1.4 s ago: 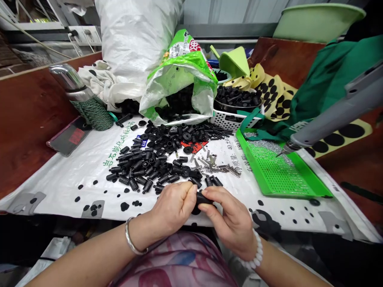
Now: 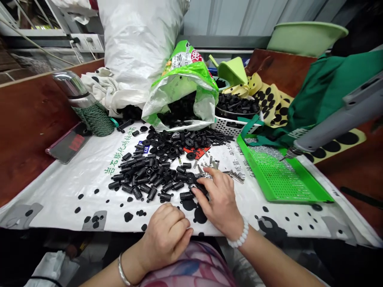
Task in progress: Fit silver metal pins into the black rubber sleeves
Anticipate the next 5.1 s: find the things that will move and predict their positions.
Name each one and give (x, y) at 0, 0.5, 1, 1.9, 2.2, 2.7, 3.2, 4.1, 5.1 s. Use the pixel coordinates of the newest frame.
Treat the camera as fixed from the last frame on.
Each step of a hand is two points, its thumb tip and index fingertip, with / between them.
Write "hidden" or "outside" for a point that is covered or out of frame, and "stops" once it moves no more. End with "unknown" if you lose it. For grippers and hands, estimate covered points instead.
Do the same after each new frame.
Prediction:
black rubber sleeve: hidden hidden hidden (176, 187) (173, 183) (183, 196) (185, 199) (186, 202) (187, 214)
thin dark pin: hidden hidden hidden hidden (208, 146) (202, 164) (191, 200) (194, 201) hidden
left hand: (187, 228)/(191, 227) (185, 226)/(191, 227) (182, 225)/(189, 227) (177, 183)/(179, 181) (171, 180)/(176, 177) (180, 194)/(186, 189) (181, 196)/(189, 194) (186, 201)/(191, 195) (189, 195)/(176, 227)
right hand: (198, 186)/(198, 181) (211, 139)/(212, 139) (213, 147)/(211, 142) (220, 145)/(217, 147) (211, 150)/(210, 149) (192, 198)/(181, 190) (199, 206)/(189, 205) (197, 206)/(195, 207) (204, 220)/(191, 216)

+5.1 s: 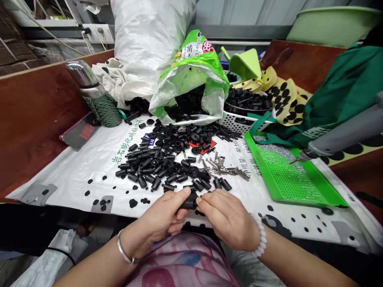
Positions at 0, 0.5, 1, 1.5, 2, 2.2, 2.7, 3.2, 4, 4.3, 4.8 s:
black rubber sleeve: (190, 204) (190, 204) (189, 205) (187, 204) (192, 207) (192, 198) (191, 192) (191, 192) (193, 198) (196, 203) (196, 208)
left hand: (192, 187)/(178, 216) (187, 188)/(178, 218) (186, 187)/(177, 212) (182, 186)/(178, 211) (185, 197)/(183, 211) (183, 183)/(191, 202) (185, 186)/(191, 188) (183, 196)/(186, 190) (181, 193)/(181, 206) (185, 195)/(183, 206) (189, 205)/(186, 210)
right hand: (206, 211)/(194, 206) (203, 203)/(196, 203) (200, 207)/(194, 208) (201, 208)/(194, 208) (198, 205)/(199, 215) (202, 200)/(202, 208) (197, 198)/(194, 186) (200, 198)/(193, 189) (197, 205)/(190, 195) (198, 208)/(192, 199) (197, 207)/(191, 214)

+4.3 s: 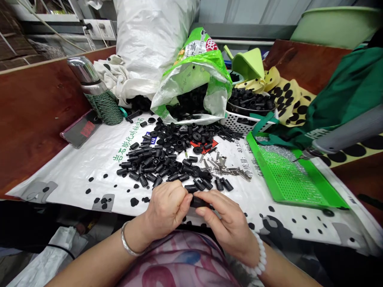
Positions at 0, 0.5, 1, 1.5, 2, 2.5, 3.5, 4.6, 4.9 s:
black rubber sleeve: (199, 203) (199, 208) (201, 207) (230, 195) (218, 197) (218, 196) (214, 201) (213, 200) (210, 202)
left hand: (188, 195)/(185, 206) (192, 205)/(188, 209) (195, 203)/(189, 210) (207, 198)/(204, 192) (212, 192)/(213, 189) (207, 194)/(208, 192) (204, 193)/(200, 207) (207, 186)/(198, 203) (209, 187)/(199, 202)
right hand: (200, 208)/(195, 199) (200, 207)/(193, 214) (202, 200)/(199, 217) (234, 198)/(226, 196) (220, 204)/(216, 193) (220, 203)/(217, 190) (218, 205)/(213, 196) (218, 207)/(213, 199) (221, 210)/(212, 205)

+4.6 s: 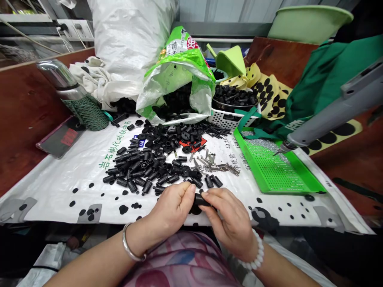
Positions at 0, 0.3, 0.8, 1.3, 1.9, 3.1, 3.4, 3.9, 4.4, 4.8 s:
left hand: (195, 186)/(187, 204) (197, 187)/(188, 202) (192, 194)/(186, 208) (193, 190)/(186, 206) (192, 190)/(187, 205) (190, 198)/(192, 195) (192, 199)/(191, 195) (190, 202)/(197, 201) (188, 202)/(199, 199) (190, 197)/(195, 192)
right hand: (206, 206)/(200, 198) (210, 208)/(199, 204) (203, 207)/(198, 199) (203, 209)/(200, 201) (201, 206)/(200, 198) (208, 201)/(204, 188) (209, 205)/(203, 193) (207, 204)/(203, 193) (202, 199)/(198, 196) (203, 196)/(200, 188)

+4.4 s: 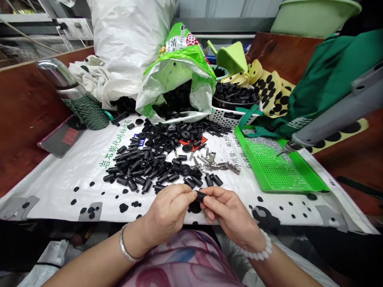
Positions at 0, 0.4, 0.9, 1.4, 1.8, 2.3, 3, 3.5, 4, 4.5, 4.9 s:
black rubber sleeve: (202, 196) (203, 192) (200, 193) (202, 195) (202, 197) (199, 200) (198, 189) (202, 192) (202, 191) (198, 198) (198, 205)
left hand: (187, 200)/(199, 198) (190, 196)/(195, 191) (188, 188)/(187, 197) (190, 199)/(190, 201) (193, 202)/(190, 204) (190, 191)/(184, 205) (190, 179)/(183, 195) (194, 186)/(188, 199) (195, 181)/(183, 202) (187, 195)/(183, 214) (191, 203)/(188, 217)
right hand: (202, 197)/(198, 195) (203, 195)/(200, 187) (201, 197)/(198, 187) (208, 199)/(201, 190) (205, 200)/(200, 192) (202, 205)/(198, 197) (200, 197)/(195, 182) (202, 196)/(194, 183) (208, 200)/(193, 193) (198, 209)/(192, 199) (200, 199)/(200, 222)

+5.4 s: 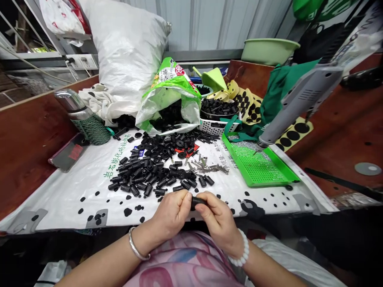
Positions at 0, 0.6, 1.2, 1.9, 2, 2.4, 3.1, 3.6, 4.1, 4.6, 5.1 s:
black rubber sleeve: (198, 202) (192, 192) (197, 193) (214, 177) stops
black rubber sleeve: hidden hidden hidden hidden hidden hidden hidden (198, 169) (196, 194) (193, 204) (186, 201)
thin dark pin: hidden hidden hidden hidden hidden hidden (216, 166) (207, 163) (203, 194) hidden hidden
left hand: (190, 195)/(186, 210) (184, 183)/(180, 197) (192, 183)/(186, 196) (178, 177)/(175, 185) (175, 176)/(172, 184) (157, 171)/(153, 179) (194, 149)/(193, 149) (199, 173)/(201, 167) (195, 192)/(199, 195) (191, 205)/(198, 197) (181, 197)/(189, 197)
right hand: (198, 203)/(194, 204) (196, 194)/(193, 182) (200, 190)/(198, 200) (217, 178)/(218, 175) (216, 171)/(216, 169) (195, 153)/(194, 155) (220, 164)/(216, 161) (213, 163)/(209, 158) (207, 200)/(200, 194) (200, 206)/(199, 210) (192, 200)/(193, 210)

